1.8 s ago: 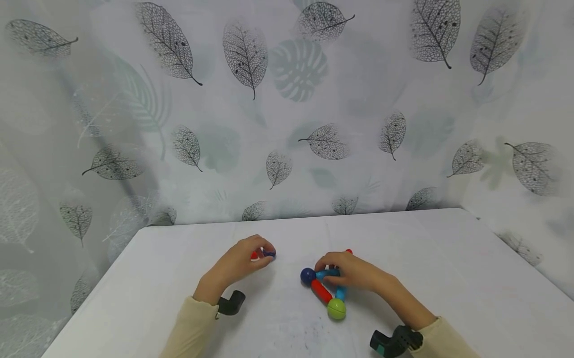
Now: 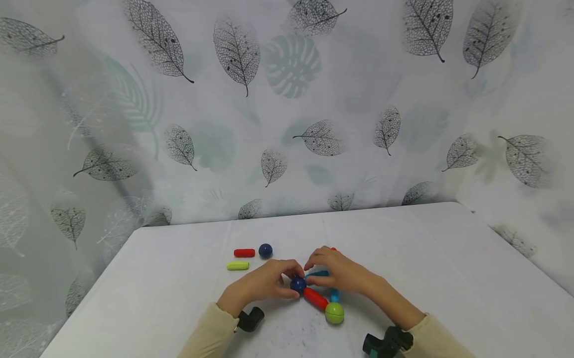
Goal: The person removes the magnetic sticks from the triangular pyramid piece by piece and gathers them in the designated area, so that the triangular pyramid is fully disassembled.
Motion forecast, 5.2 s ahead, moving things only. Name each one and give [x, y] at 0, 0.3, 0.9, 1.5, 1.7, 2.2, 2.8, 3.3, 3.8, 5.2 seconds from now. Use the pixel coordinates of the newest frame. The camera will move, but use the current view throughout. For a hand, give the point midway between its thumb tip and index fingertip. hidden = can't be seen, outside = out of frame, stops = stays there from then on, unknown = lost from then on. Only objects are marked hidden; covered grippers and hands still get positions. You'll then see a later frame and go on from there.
dark blue magnetic ball: [299, 284] [297, 283] [297, 285] [296, 289] [296, 289] [286, 285] [268, 274] [263, 269] stops
red magnetic stick: [334, 250] [330, 252] [321, 246] [317, 244] [317, 244] [317, 244] [317, 244] [317, 244] [316, 242] [307, 253]
red magnetic stick: [316, 298] [313, 295] [315, 289] [314, 291] [314, 291] [318, 292] [317, 292] [317, 291] [318, 293] [352, 292]
green magnetic ball: [335, 313] [334, 309] [340, 300] [338, 298] [338, 298] hidden hidden hidden [338, 292] hidden
light blue magnetic stick: [318, 274] [315, 272] [308, 268] [310, 267] [310, 267] [310, 267] [310, 267] [310, 267] [309, 269] [323, 278]
light blue magnetic stick: [335, 295] hidden hidden hidden hidden hidden hidden hidden hidden [335, 261]
left hand: [304, 288] [303, 286] [304, 288] [301, 292] [301, 293] [292, 287] [273, 278] [267, 272] stops
right hand: [309, 280] [311, 295] [311, 293] [308, 294] [309, 295] [312, 298] [312, 298] [312, 298] [310, 272] [321, 258]

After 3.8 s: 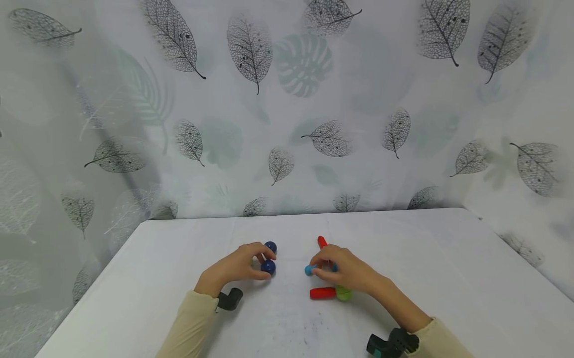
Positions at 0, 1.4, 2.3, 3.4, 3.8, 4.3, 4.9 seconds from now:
red magnetic stick: [322, 242] [313, 253] [313, 260] [304, 282] [305, 286] [304, 290] [293, 276]
red magnetic stick: [323, 293] [357, 293] [363, 296] [366, 300] stops
white magnetic ball: hidden [329, 258] [331, 263] [323, 279] [321, 284] stops
light blue magnetic stick: [315, 268] [328, 278] [332, 283] [334, 301] [333, 307] stops
light blue magnetic stick: hidden [341, 261] [343, 262] [338, 276] [335, 280] stops
left hand: [274, 269] [272, 273] [278, 263] [310, 286] [312, 288] [311, 293] [301, 281]
right hand: [315, 272] [326, 259] [328, 263] [320, 280] [318, 285] stops

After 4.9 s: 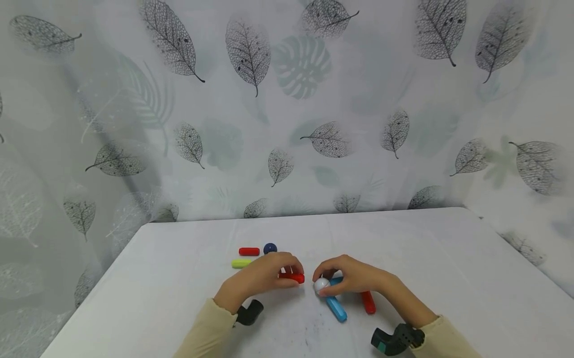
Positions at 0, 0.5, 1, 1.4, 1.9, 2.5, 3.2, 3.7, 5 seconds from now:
red magnetic stick: [293, 277] [276, 267] [256, 264] [245, 264] [241, 274] [238, 277] stops
red magnetic stick: [369, 302] [369, 302] [369, 302] [369, 302] [369, 302] [369, 302] [367, 301] [360, 296] [336, 282]
green magnetic ball: hidden hidden hidden hidden hidden hidden hidden [343, 271] [319, 284]
white magnetic ball: [322, 286] [322, 287] [321, 287] [322, 286] [321, 286] [320, 287] [321, 288] [315, 295] [336, 327]
light blue magnetic stick: [336, 308] [337, 309] [336, 309] [336, 307] [336, 308] [335, 309] [335, 308] [333, 311] [354, 315]
light blue magnetic stick: [336, 281] [337, 282] [337, 281] [336, 281] [335, 281] [335, 282] [340, 282] [331, 282] [327, 305]
left hand: [301, 282] [285, 272] [266, 269] [254, 268] [250, 277] [248, 280] [257, 270] [265, 273] [292, 294]
right hand: [320, 289] [320, 289] [320, 288] [319, 288] [319, 288] [318, 290] [333, 288] stops

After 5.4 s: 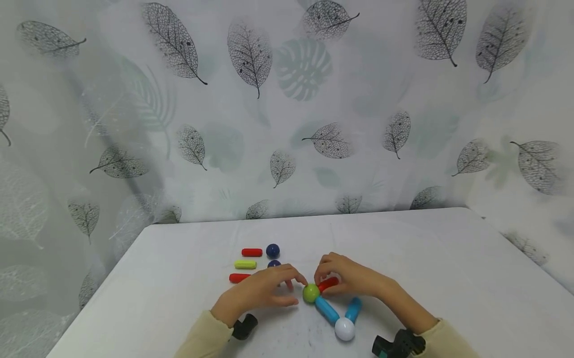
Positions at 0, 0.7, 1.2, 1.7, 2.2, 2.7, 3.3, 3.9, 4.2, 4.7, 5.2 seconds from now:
red magnetic stick: [328, 284] [313, 280] [312, 295] [301, 300] [300, 303] [299, 306] [299, 308] [279, 309] [264, 305] [243, 300] [234, 297]
green magnetic ball: [311, 293] [306, 297] [315, 311] [313, 317] [316, 317] [317, 317] [318, 319] [321, 313] stops
white magnetic ball: [344, 329] [351, 307] hidden hidden hidden hidden hidden hidden hidden hidden hidden
light blue magnetic stick: [353, 310] hidden hidden [326, 278] [330, 279] [331, 279] [331, 280] [335, 276] stops
light blue magnetic stick: [327, 311] [326, 300] [332, 301] [331, 307] [333, 309] [334, 309] [334, 310] [338, 305] stops
left hand: [304, 296] [308, 299] [310, 300] [310, 305] [311, 310] [307, 311] [307, 314] [286, 317] [274, 313] [251, 304] [243, 300]
right hand: [321, 292] [322, 304] [325, 309] [315, 314] [315, 318] [316, 318] [317, 319] [320, 314] stops

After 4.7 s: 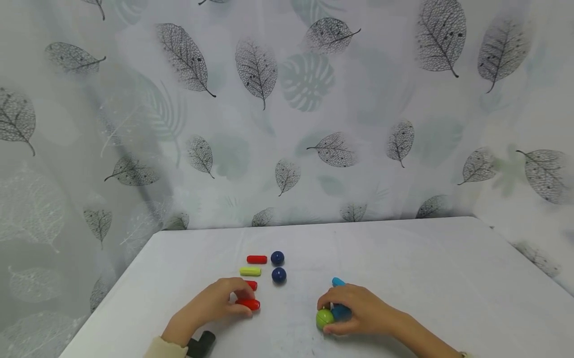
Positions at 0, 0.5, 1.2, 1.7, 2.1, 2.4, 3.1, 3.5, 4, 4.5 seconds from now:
red magnetic stick: [248, 304] [238, 302] stops
green magnetic ball: [325, 319] [325, 320] [326, 317] [317, 319] [310, 320] [303, 324] [295, 328] [294, 331] [294, 333] [287, 328]
light blue magnetic stick: [338, 282] [339, 283] [340, 283] [337, 286] [333, 288] [328, 291] [324, 295] stops
light blue magnetic stick: [341, 312] [341, 313] [345, 307] [338, 312] [332, 315] [325, 319] [318, 325] [316, 328] stops
left hand: [256, 309] [248, 305] [248, 305] [250, 301] [258, 301] [268, 307] [295, 328] [305, 337] [304, 337] [297, 331]
right hand: [324, 320] [324, 320] [346, 312] [339, 316] [332, 320] [325, 322] [317, 327] [316, 329] [314, 333] [317, 334]

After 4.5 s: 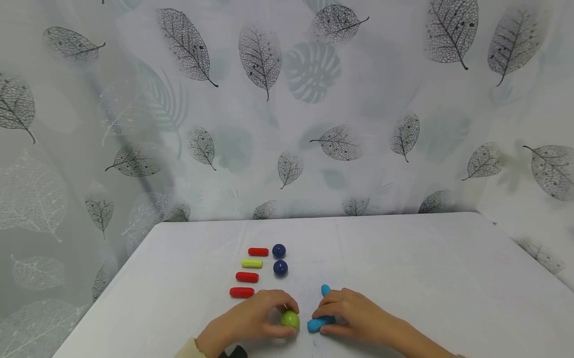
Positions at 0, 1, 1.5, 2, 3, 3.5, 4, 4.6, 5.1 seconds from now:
green magnetic ball: [290, 321] [277, 289] [278, 290] [278, 292] [271, 301] [276, 290] stops
white magnetic ball: hidden hidden [340, 310] [343, 309] [331, 312] [332, 312] [332, 311] [330, 312] [328, 318]
light blue magnetic stick: [326, 290] [325, 288] [327, 294] [327, 296] [311, 300] [312, 300] [311, 299] [310, 301] [306, 311]
light blue magnetic stick: [320, 323] [321, 322] [320, 321] [325, 324] [319, 333] [319, 333] [319, 333] [318, 335] [318, 342]
left hand: [299, 324] [284, 291] [286, 292] [287, 290] [285, 300] [281, 292] [283, 291] [291, 291] [315, 317]
right hand: [319, 328] [319, 326] [329, 308] [340, 313] [331, 315] [331, 314] [331, 314] [329, 314] [327, 320]

